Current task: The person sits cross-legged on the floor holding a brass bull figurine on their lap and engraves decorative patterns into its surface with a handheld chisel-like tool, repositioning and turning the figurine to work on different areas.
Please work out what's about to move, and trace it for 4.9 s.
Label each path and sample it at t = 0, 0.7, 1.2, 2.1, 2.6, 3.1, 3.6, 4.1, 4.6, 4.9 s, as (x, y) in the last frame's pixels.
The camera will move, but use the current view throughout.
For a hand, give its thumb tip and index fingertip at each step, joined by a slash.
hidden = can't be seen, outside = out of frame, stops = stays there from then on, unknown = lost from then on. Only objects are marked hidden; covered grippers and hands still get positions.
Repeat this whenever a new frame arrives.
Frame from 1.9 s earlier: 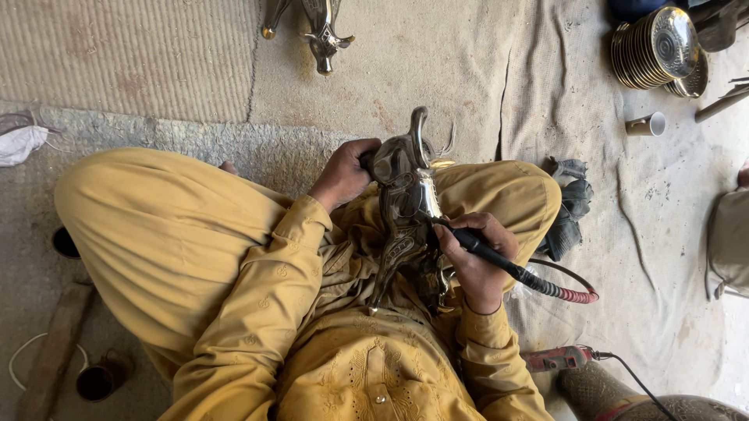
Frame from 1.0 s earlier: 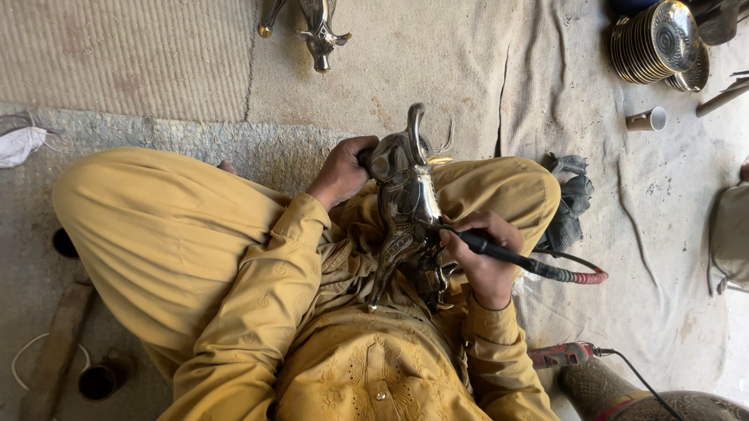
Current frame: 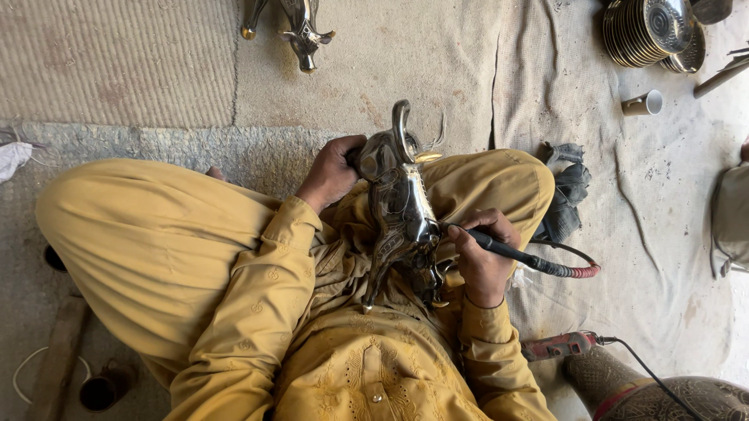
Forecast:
brass bull figurine: (399, 201) (400, 199) (400, 197) (400, 187) stops
black engraving handpiece with flexible shaft: (497, 247) (491, 254) (484, 249) (469, 259) (469, 254) (463, 251) (474, 247) stops
left hand: (379, 163)/(378, 158) (379, 162)/(377, 161) (374, 162)/(378, 157) (360, 163)/(378, 138) stops
right hand: (456, 229)/(467, 229) (443, 237)/(455, 235) (437, 232)/(447, 227) (427, 233)/(440, 233) (426, 229)/(439, 228) (413, 237)/(426, 230) (431, 225)/(441, 225) (429, 234)/(437, 234) (431, 226)/(439, 226) (428, 227)/(438, 226)

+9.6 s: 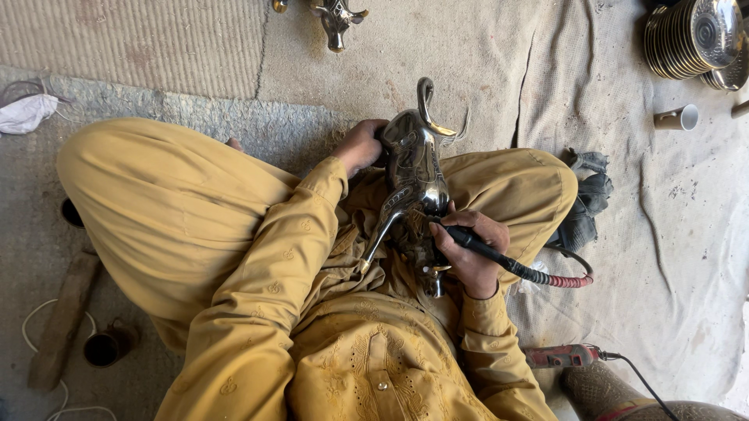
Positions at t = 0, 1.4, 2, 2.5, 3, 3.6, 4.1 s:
black engraving handpiece with flexible shaft: (479, 247) (490, 239) (491, 234) (497, 240) (490, 251) (490, 246) (485, 243)
left hand: (381, 147)/(394, 129) (390, 148)/(410, 129) (389, 148)/(408, 129) (389, 148)/(407, 134) (388, 149)/(406, 133) stops
right hand: (434, 223)/(445, 221) (447, 216)/(460, 214) (446, 211)/(460, 212) (456, 220)/(464, 221) (444, 233)/(454, 233) (449, 217)/(459, 220) (440, 216)/(452, 214)

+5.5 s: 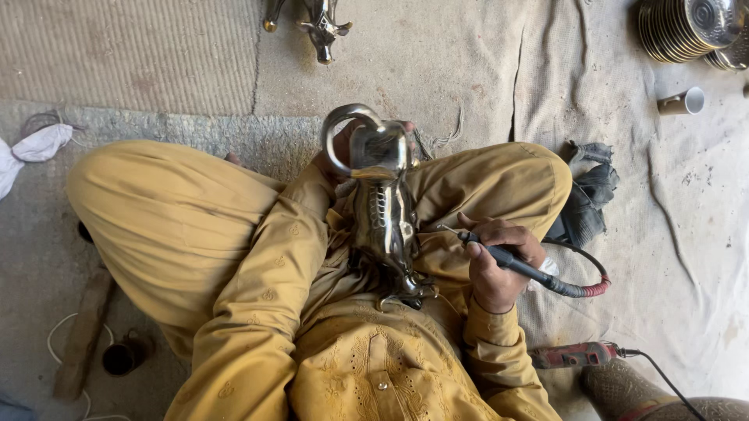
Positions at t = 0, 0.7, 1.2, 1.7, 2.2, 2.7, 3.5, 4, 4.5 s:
brass bull figurine: (383, 205) (415, 176) stops
black engraving handpiece with flexible shaft: (510, 261) (483, 250) (486, 248) stops
left hand: (365, 128)/(403, 134) (379, 147)/(396, 127) (382, 148)/(396, 129) (378, 149)/(391, 125) (381, 146)/(394, 129) stops
right hand: (472, 242)/(487, 241) (443, 220)/(457, 223) (448, 216)/(460, 219) (445, 216)/(458, 219) (443, 214)/(455, 215) (442, 217)/(453, 217) (444, 219)/(456, 223) (449, 215)/(463, 220) (451, 213)/(462, 218)

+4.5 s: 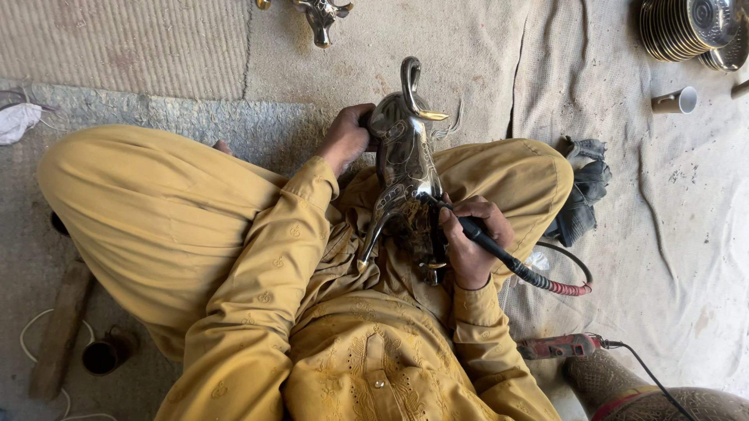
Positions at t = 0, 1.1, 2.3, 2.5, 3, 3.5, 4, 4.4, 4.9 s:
brass bull figurine: (405, 167) (412, 168) (416, 162) (419, 162) stops
black engraving handpiece with flexible shaft: (486, 241) (484, 237) (487, 239) (491, 238) (492, 239) (484, 237) (482, 237) (497, 234) (500, 233)

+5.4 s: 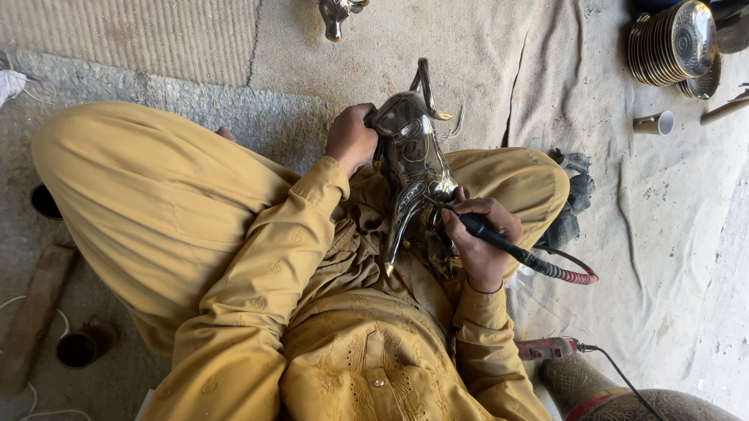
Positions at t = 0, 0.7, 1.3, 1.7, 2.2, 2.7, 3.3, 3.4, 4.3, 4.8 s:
black engraving handpiece with flexible shaft: (490, 236) (483, 235) (483, 238) (478, 237) (475, 236) (487, 238) (489, 239) (487, 238) (483, 237) (476, 237)
right hand: (448, 208)/(458, 210) (438, 213)/(451, 208) (437, 213)/(449, 211) (431, 219)/(443, 212) (430, 219)/(440, 213) (447, 215)/(457, 213) (449, 207)/(458, 211) (446, 209)/(456, 213) (439, 214)/(450, 214) (434, 219)/(444, 217)

